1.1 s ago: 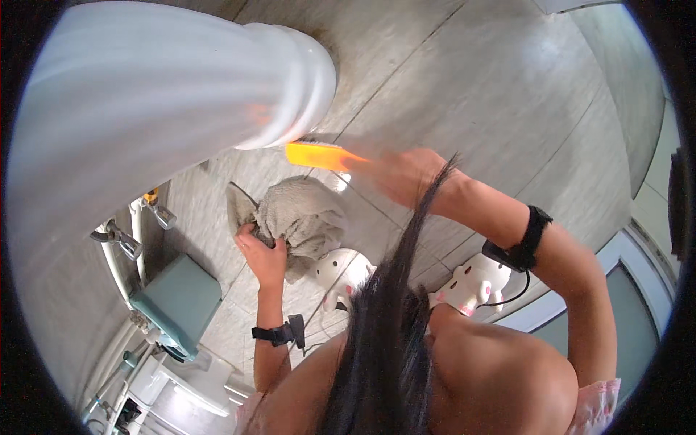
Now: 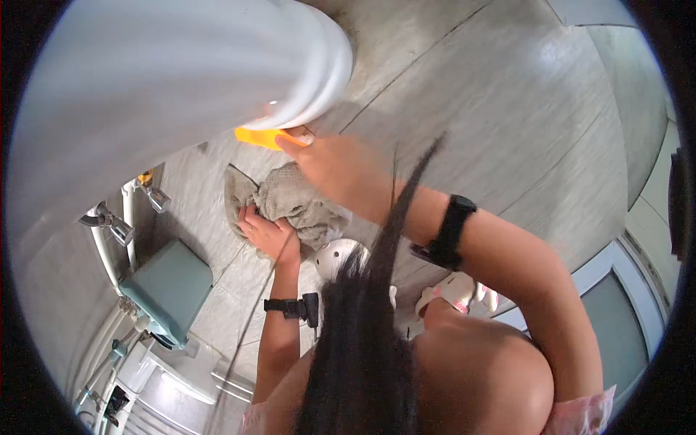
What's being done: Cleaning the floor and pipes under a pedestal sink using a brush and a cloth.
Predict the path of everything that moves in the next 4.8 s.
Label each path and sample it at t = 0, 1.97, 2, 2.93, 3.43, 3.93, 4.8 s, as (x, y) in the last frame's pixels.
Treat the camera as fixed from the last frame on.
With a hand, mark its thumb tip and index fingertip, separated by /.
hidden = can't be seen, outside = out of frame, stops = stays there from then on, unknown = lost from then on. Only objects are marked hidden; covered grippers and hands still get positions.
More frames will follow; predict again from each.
orange scrub brush: (272, 139) (316, 155) (329, 162) (454, 92) (502, 95) (420, 95) (259, 135)
grey cleaning cloth: (288, 207) (292, 204) (291, 206) (328, 175) (342, 184) (286, 190) (274, 222)
left hand: (272, 221)/(253, 210) (272, 214)/(248, 202) (269, 211)/(244, 201) (393, 181)/(398, 131) (352, 182)/(346, 127) (256, 160)/(239, 123) (263, 248)/(246, 235)
right hand: (318, 162)/(301, 145) (357, 180)/(342, 166) (376, 187)/(358, 169) (474, 153)/(475, 116) (503, 151)/(513, 119) (440, 163)/(445, 114) (282, 169)/(273, 147)

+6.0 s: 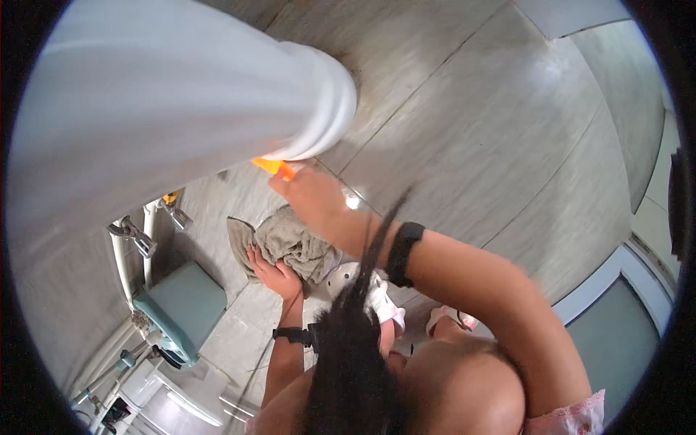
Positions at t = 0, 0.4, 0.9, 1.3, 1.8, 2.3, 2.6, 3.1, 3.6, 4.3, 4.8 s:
orange scrub brush: (276, 167) (320, 192) (443, 163) (382, 160) (327, 165) (292, 178) (316, 171) (291, 180) (351, 175) (388, 156) (429, 127)
grey cleaning cloth: (288, 246) (284, 241) (286, 220) (297, 216) (305, 230) (305, 232) (306, 230) (298, 235) (304, 224) (265, 230) (313, 196)
left hand: (274, 264)/(255, 251) (265, 251)/(247, 238) (258, 173)/(244, 153) (327, 210)/(315, 175) (296, 220)/(286, 200) (288, 216)/(273, 202) (294, 219)/(279, 206) (292, 224)/(278, 205) (301, 216)/(290, 200) (251, 217)/(242, 208) (293, 160)/(257, 166)
right hand: (292, 194)/(284, 185) (364, 228)/(347, 208) (469, 211)/(464, 179) (432, 193)/(425, 171) (386, 170)/(370, 159) (344, 180)/(338, 171) (364, 181)/(344, 159) (341, 189)/(340, 179) (407, 184)/(422, 184) (448, 187)/(458, 183) (461, 166)/(472, 171)

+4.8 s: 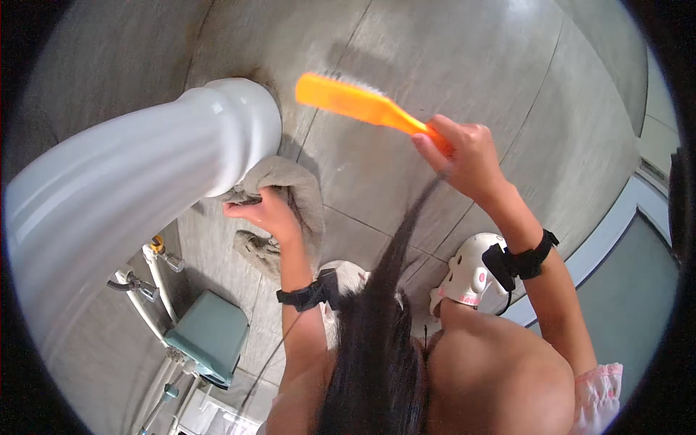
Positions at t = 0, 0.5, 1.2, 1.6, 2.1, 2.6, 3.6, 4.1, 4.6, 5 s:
orange scrub brush: (368, 107) (365, 117) (361, 113) (345, 123) (335, 138) (344, 122) (328, 138) (305, 130) (278, 97) (295, 97)
grey cleaning cloth: (285, 204) (266, 207) (298, 176) (271, 224) (256, 216) (249, 220) (279, 212) (274, 203) (278, 207) (288, 205)
left hand: (255, 176)/(227, 191) (233, 186)/(234, 185) (284, 147)/(281, 117) (221, 231)/(215, 218) (221, 203)/(189, 202) (235, 188)/(211, 202) (332, 221)/(330, 198) (340, 226)/(332, 204) (338, 222)/(333, 199) (336, 231)/(331, 211)
right hand: (414, 138)/(432, 140) (413, 149)/(427, 148) (405, 148)/(420, 148) (387, 163)/(400, 158) (379, 175)/(389, 161) (382, 164)/(397, 152) (377, 182)/(357, 151) (339, 177)/(324, 138) (320, 155)/(304, 118) (339, 155)/(316, 118)

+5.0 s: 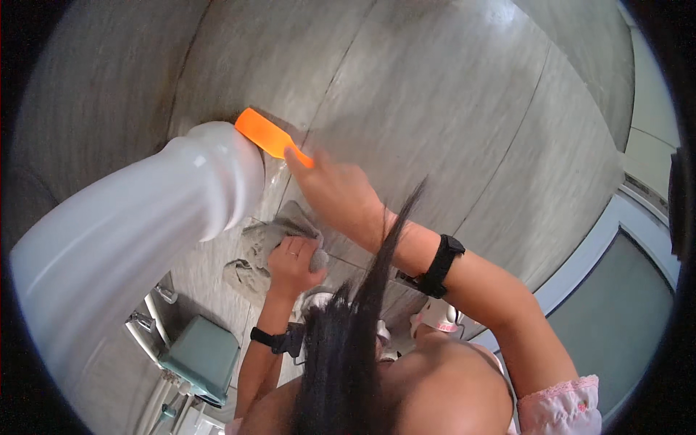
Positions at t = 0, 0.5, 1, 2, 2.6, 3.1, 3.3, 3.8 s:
orange scrub brush: (274, 139) (326, 142) (269, 193) (308, 216) (269, 223) (273, 225) (257, 204) (261, 184)
grey cleaning cloth: (272, 250) (272, 251) (253, 254) (258, 277) stops
left hand: (317, 264)/(312, 245) (308, 280)/(307, 258) (311, 274)/(309, 258) (318, 258)/(313, 244) (272, 252)/(283, 256) (271, 246)/(283, 259) (269, 224)/(281, 238) (266, 212)/(279, 229)
right hand: (318, 195)/(295, 160) (358, 136)/(336, 122) (281, 162)/(293, 145) (316, 249)/(320, 243) (294, 262)/(296, 251) (289, 256)/(267, 226) (289, 236)/(266, 202) (281, 226)/(256, 185)

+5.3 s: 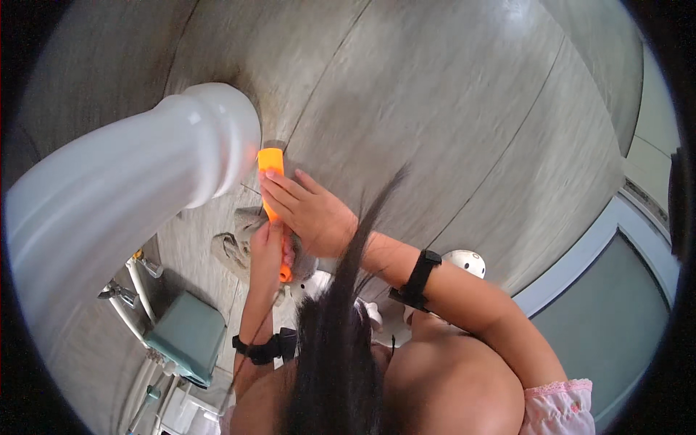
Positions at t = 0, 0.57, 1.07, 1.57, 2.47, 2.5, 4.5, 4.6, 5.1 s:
orange scrub brush: (272, 196) (262, 222) (285, 195) (279, 197) (257, 191) (262, 187) (271, 172) (269, 175) (264, 152)
left hand: (271, 213)/(283, 230) (263, 242)/(276, 256) (295, 225)/(312, 218) (293, 226)/(313, 227) (264, 236)/(238, 206) (271, 233)/(245, 202) (274, 227)/(288, 225) (275, 233)/(289, 234) (257, 212)/(268, 228)
right hand: (293, 220)/(263, 182) (286, 241)/(256, 214) (305, 240)/(315, 224) (343, 208)/(348, 197) (295, 189)/(298, 188) (300, 182)/(303, 181) (282, 223)/(290, 223) (277, 217)/(287, 222) (267, 193)/(251, 150)

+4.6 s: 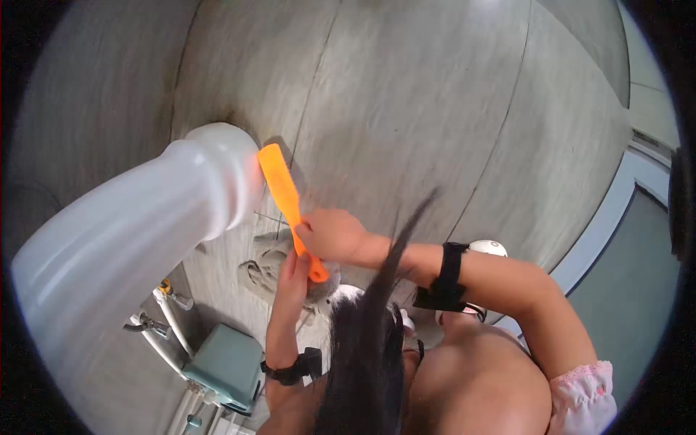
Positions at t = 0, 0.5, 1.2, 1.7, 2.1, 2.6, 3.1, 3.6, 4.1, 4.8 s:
orange scrub brush: (287, 198) (278, 177) (266, 183) (283, 204) (270, 203) (272, 209) (281, 218) (277, 222) (322, 205) (423, 137)
left hand: (300, 250)/(314, 250) (280, 233)/(293, 247) (298, 229)/(311, 240) (296, 245)/(312, 257) (294, 240)/(311, 252) (300, 246)/(313, 255) (298, 260)/(313, 271) (295, 266)/(307, 279) (328, 255)/(345, 268) (318, 267)/(288, 239)
right hand: (299, 235)/(311, 239) (286, 214)/(266, 176) (307, 216)/(281, 172) (314, 234)/(278, 190) (309, 227)/(274, 184) (312, 220)/(277, 185) (316, 239)/(282, 206) (308, 242)/(274, 208) (337, 232)/(350, 199) (429, 166)/(434, 146)

